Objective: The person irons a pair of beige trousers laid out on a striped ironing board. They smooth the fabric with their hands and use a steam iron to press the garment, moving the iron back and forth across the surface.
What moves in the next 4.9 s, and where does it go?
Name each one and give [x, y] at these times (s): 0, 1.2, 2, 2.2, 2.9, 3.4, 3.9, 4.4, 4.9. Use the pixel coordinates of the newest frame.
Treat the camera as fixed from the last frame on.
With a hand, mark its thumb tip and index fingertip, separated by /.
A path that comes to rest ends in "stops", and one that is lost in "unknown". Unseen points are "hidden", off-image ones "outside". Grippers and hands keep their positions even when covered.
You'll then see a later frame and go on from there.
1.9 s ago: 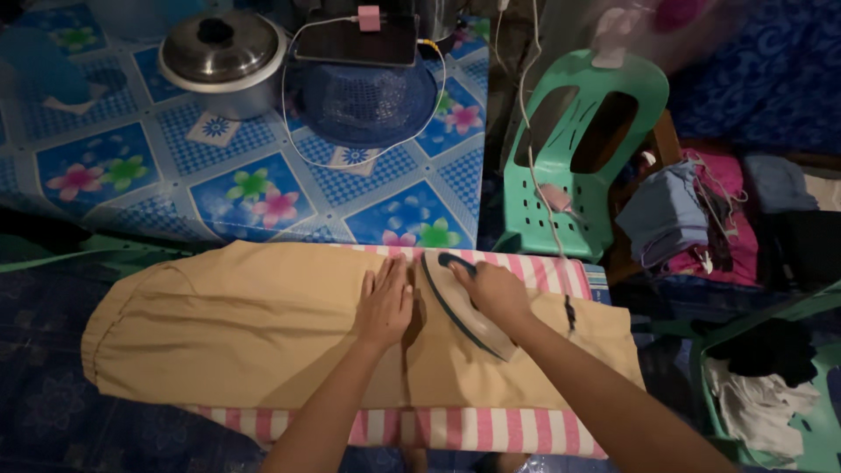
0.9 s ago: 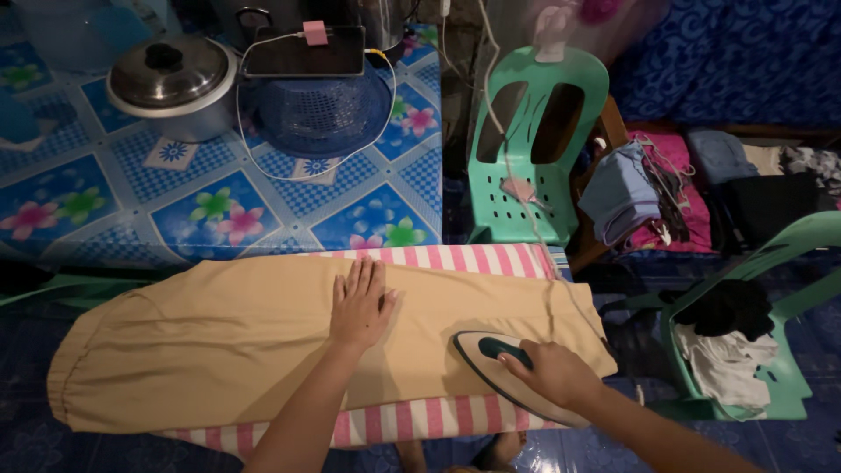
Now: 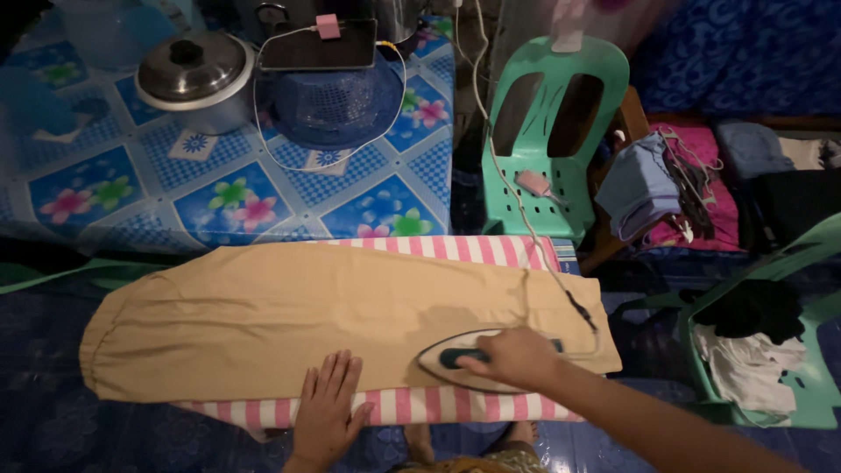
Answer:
white and teal steam iron: [486, 360] [454, 338] [547, 332] [507, 324] [558, 339] [529, 351] [489, 310] [477, 275] [498, 366]
left hand: [370, 403]/[352, 358] [358, 305]/[339, 278] [361, 304]/[339, 276] [360, 303]/[339, 275] [389, 291]/[370, 260] [425, 262]/[415, 239] [417, 244]/[406, 241] [427, 255]/[409, 235] [423, 258]/[405, 236]
right hand: [462, 366]/[489, 357] [424, 325]/[454, 325] [534, 316]/[554, 317] [487, 308]/[512, 312] [549, 318]/[568, 321] [536, 319]/[536, 327] [487, 277]/[502, 297] [472, 241]/[482, 256] [495, 337]/[505, 357]

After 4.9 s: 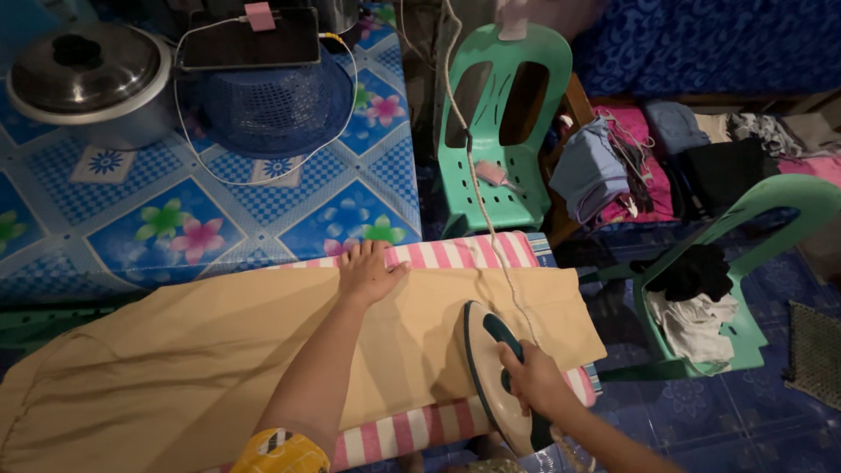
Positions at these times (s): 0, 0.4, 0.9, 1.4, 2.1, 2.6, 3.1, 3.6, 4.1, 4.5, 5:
white and teal steam iron: [505, 376] [489, 327] [478, 294] [522, 352] [496, 288] [513, 377] [480, 291] [543, 345] [578, 331] [578, 339] [566, 334]
beige trousers: [289, 368] [289, 368] [289, 368] [289, 368] [289, 368] [289, 368] [289, 368] [289, 368] [295, 357] [283, 363] [268, 361]
left hand: [408, 267]/[385, 245] [410, 263]/[386, 245] [412, 273]/[388, 247] [410, 272]/[384, 246] [410, 275]/[385, 248] [410, 273]/[384, 247] [412, 273]/[398, 243] [405, 282]/[426, 264] [427, 291]/[423, 280] [408, 294]/[402, 284] [431, 382]/[426, 351]
right hand: [499, 346]/[509, 365] [485, 293]/[496, 313] [466, 255]/[482, 269] [517, 316]/[529, 336] [487, 246]/[496, 270] [508, 343]/[520, 363] [471, 250]/[484, 264] [540, 306]/[551, 328] [576, 289]/[582, 310] [577, 292]/[577, 317] [563, 290]/[565, 312]

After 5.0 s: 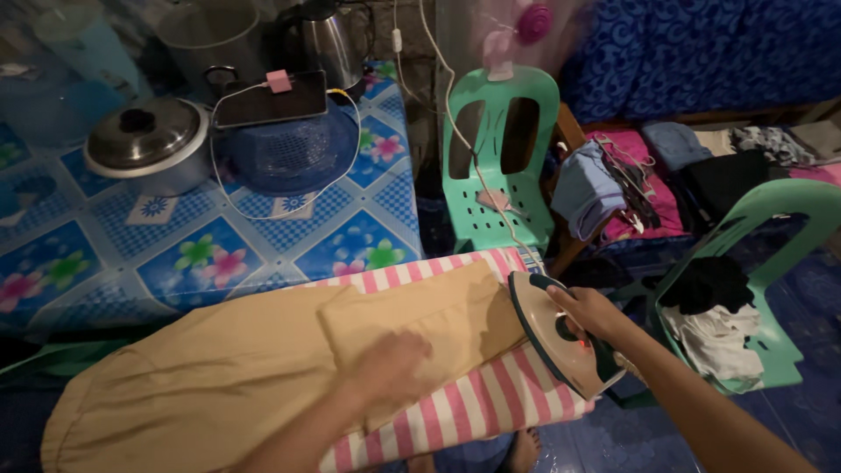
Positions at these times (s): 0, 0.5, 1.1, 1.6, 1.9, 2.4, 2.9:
white and teal steam iron: [562, 334] [479, 338] [479, 313] [475, 288] [512, 313] [519, 306] [501, 269]
left hand: [430, 383]/[424, 355] [400, 323]/[398, 291] [434, 309]/[417, 285] [436, 306]/[415, 278] [434, 305]/[415, 278] [487, 358]/[477, 320] [490, 353]/[484, 322]
right hand: [554, 290]/[561, 314] [467, 307]/[477, 321] [470, 283]/[487, 283] [457, 255]/[475, 262] [499, 284]/[521, 293] [508, 274]/[530, 281] [486, 234]/[508, 248]

